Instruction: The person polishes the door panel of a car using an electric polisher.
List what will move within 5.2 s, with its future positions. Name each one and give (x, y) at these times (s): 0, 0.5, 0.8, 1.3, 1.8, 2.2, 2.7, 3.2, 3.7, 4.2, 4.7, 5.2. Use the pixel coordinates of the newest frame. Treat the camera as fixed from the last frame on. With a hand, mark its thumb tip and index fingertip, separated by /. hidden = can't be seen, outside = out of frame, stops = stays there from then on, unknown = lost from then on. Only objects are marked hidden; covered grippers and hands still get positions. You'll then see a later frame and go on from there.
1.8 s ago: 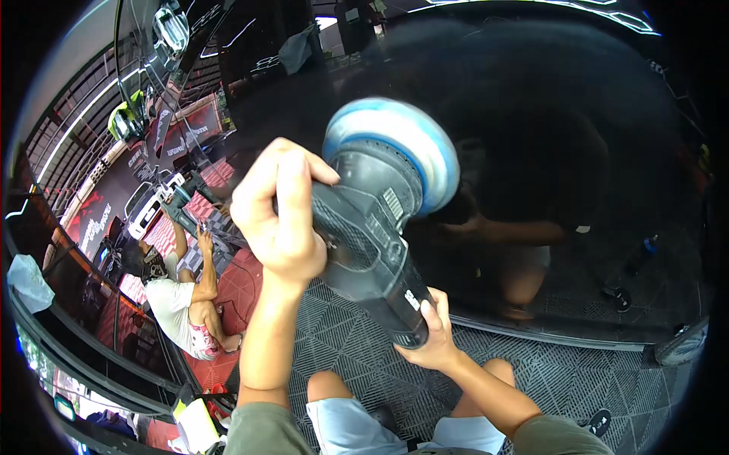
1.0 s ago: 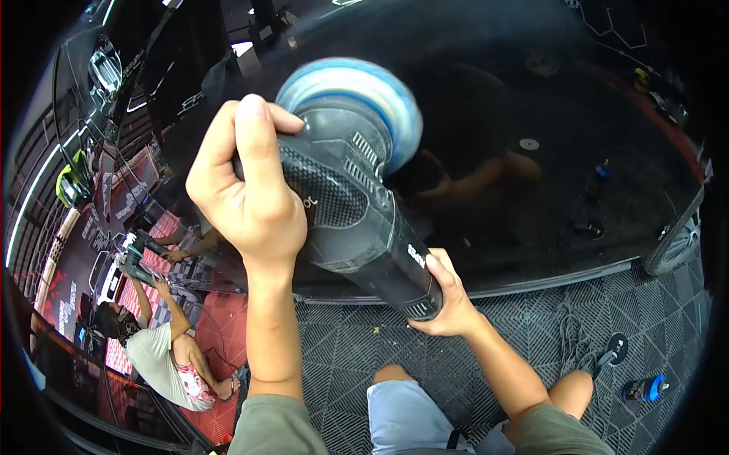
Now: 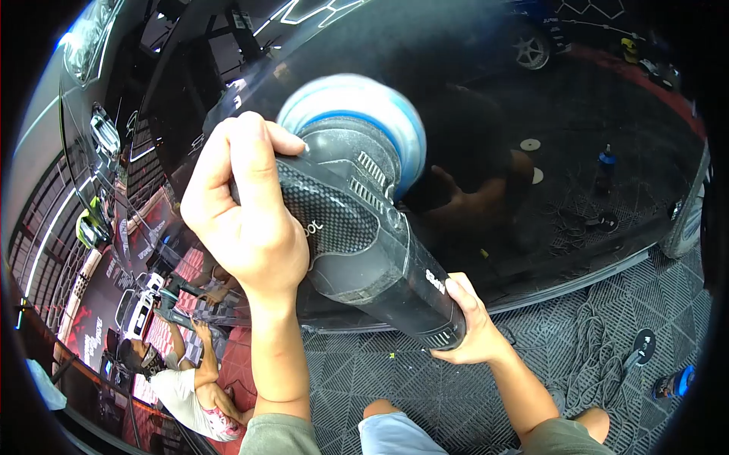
black electric polisher with blue and white pad: (360, 218) (397, 206) (426, 195) (456, 183) (531, 218) (553, 230) (498, 119) (523, 115) (581, 217) (480, 153) (443, 140) (422, 156)
left hand: (251, 114)/(288, 139) (317, 60)/(349, 103) (376, 36)/(394, 77) (447, 10)/(448, 44) outside/(488, 42) (543, 11)/(523, 47) (564, 33)/(549, 31) (610, 37)/(581, 18) outside unknown
right hand: (431, 346)/(442, 282) (450, 342)/(471, 275) (462, 343)/(492, 270) (472, 338)/(505, 261) (488, 330)/(536, 248) (508, 325)/(558, 252) (521, 318)/(550, 251) (533, 318)/(566, 248) (523, 313)/(574, 228) (471, 318)/(525, 222) (464, 318)/(508, 225) (458, 327)/(492, 240)

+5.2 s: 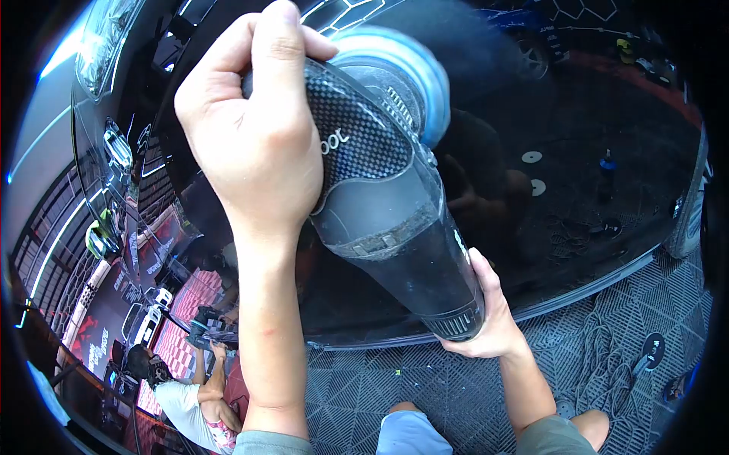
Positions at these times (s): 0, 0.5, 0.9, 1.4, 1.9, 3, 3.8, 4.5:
black electric polisher with blue and white pad: (376, 176) (363, 205) (322, 207) (303, 231) (274, 238) (235, 256) (217, 288) (201, 318)
left hand: (295, 6)/(341, 32) (270, 64)/(302, 78) (216, 99)/(251, 114) (190, 151)/(222, 158) (175, 174)/(205, 180) (163, 213)/(180, 219) (151, 263)/(168, 267) (149, 303)/(163, 304)
right hand: (441, 336)/(466, 250) (431, 346)/(449, 270) (411, 345)/(414, 275) (395, 352)/(388, 288) (371, 353)/(357, 293) (329, 354)/(311, 297) (306, 362)/(291, 315) (280, 379)/(252, 348)

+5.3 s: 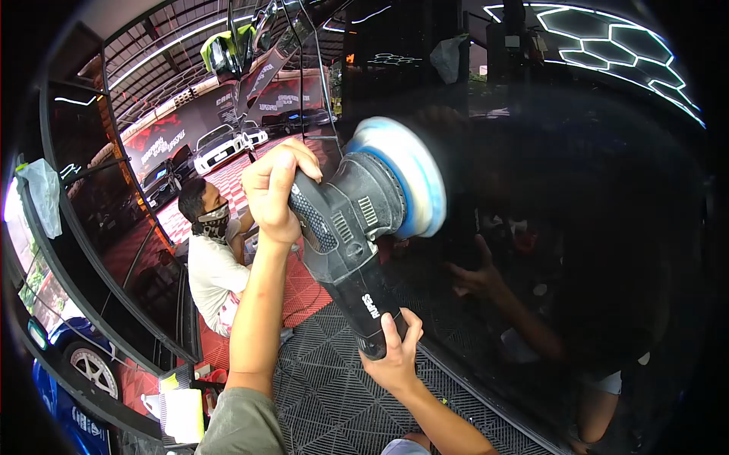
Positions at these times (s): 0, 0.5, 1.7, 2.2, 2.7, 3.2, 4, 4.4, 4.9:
black electric polisher with blue and white pad: (351, 233) (340, 227) (325, 190) (343, 210) (361, 220) (371, 248) (383, 263) (378, 262) (445, 309)
right hand: (366, 341)/(385, 312) (358, 326)/(375, 299) (349, 319)/(364, 271) (361, 344)/(389, 303) (372, 367)/(410, 323) (380, 387)/(420, 349) (379, 396)/(425, 363) (375, 393)/(422, 362) (400, 420)/(462, 400)

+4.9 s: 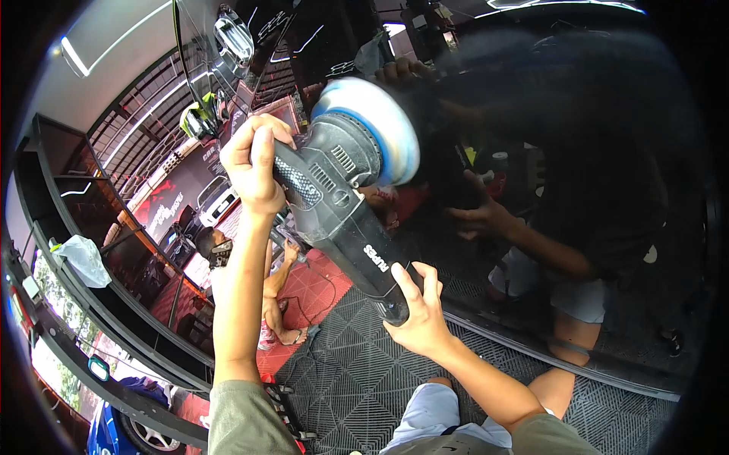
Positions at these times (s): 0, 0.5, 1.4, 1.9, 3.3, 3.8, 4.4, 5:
black electric polisher with blue and white pad: (338, 198) (354, 203) (445, 203) (512, 216) (694, 263) hidden hidden hidden
left hand: (265, 126)/(284, 137) (272, 116)/(294, 130) (367, 21)/(382, 60) outside/(482, 46) unknown
right hand: (387, 315)/(394, 263) (404, 328)/(417, 275) (452, 358)/(498, 298) (478, 370)/(531, 316) (534, 394)/(631, 344) (543, 399)/(641, 347) (554, 406)/(654, 353) (569, 407)/(666, 361)

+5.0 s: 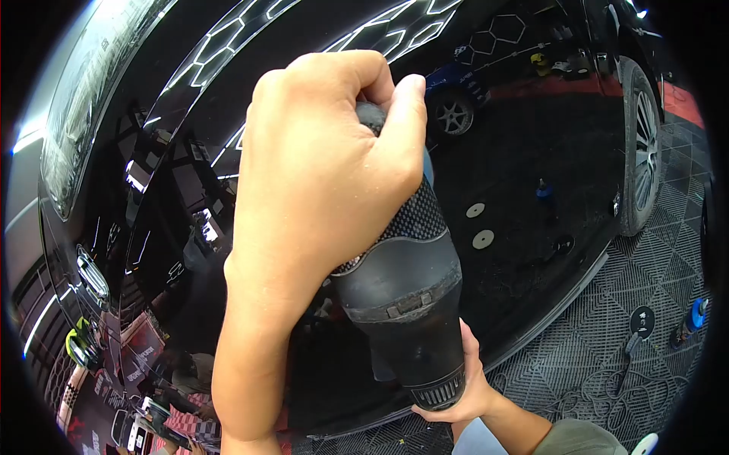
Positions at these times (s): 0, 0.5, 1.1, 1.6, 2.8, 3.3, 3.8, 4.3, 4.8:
black electric polisher with blue and white pad: (404, 250) (430, 292) (305, 326) (258, 337) (225, 361) (221, 376) (217, 380) (218, 388) (217, 392)
left hand: (416, 81)/(378, 121) (446, 129)/(409, 152) (256, 238)/(253, 267) (196, 276)/(204, 294) (158, 325)/(172, 335) (154, 343)/(167, 349) (158, 355)/(166, 356) (165, 366)/(171, 370) (169, 374)/(172, 374)
right hand: (416, 407)/(453, 316) (417, 409)/(455, 329) (366, 434)/(375, 372) (343, 437)/(337, 382) (311, 442)/(293, 401) (305, 443)/(285, 406) (303, 443)/(280, 410) (297, 446)/(274, 415) unknown

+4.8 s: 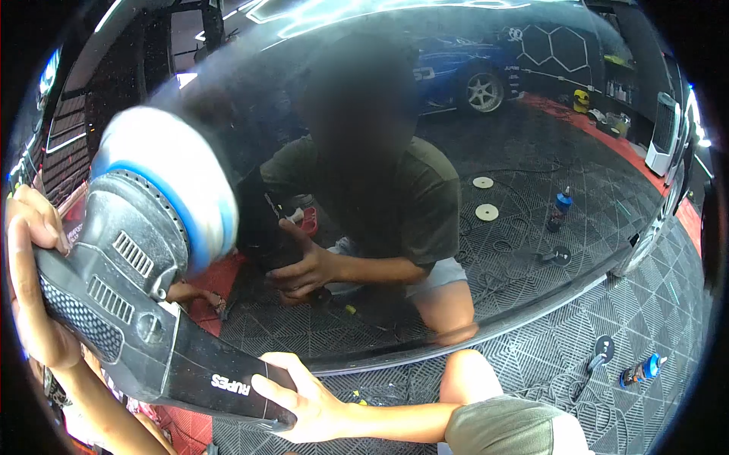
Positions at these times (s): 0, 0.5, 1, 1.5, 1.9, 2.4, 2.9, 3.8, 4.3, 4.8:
black electric polisher with blue and white pad: (139, 305) (156, 321) (149, 313) (146, 328) (127, 310) (121, 309) (139, 321) (124, 319) (151, 334) (143, 320)
left hand: (39, 234)/(47, 238) (47, 257)/(69, 265) (49, 270)/(55, 239) (58, 266)/(76, 270) (45, 258)/(60, 268) (48, 259)/(58, 269) (61, 260)/(75, 265) (59, 263)/(76, 261) (66, 271)/(81, 274) (72, 261)/(88, 270)

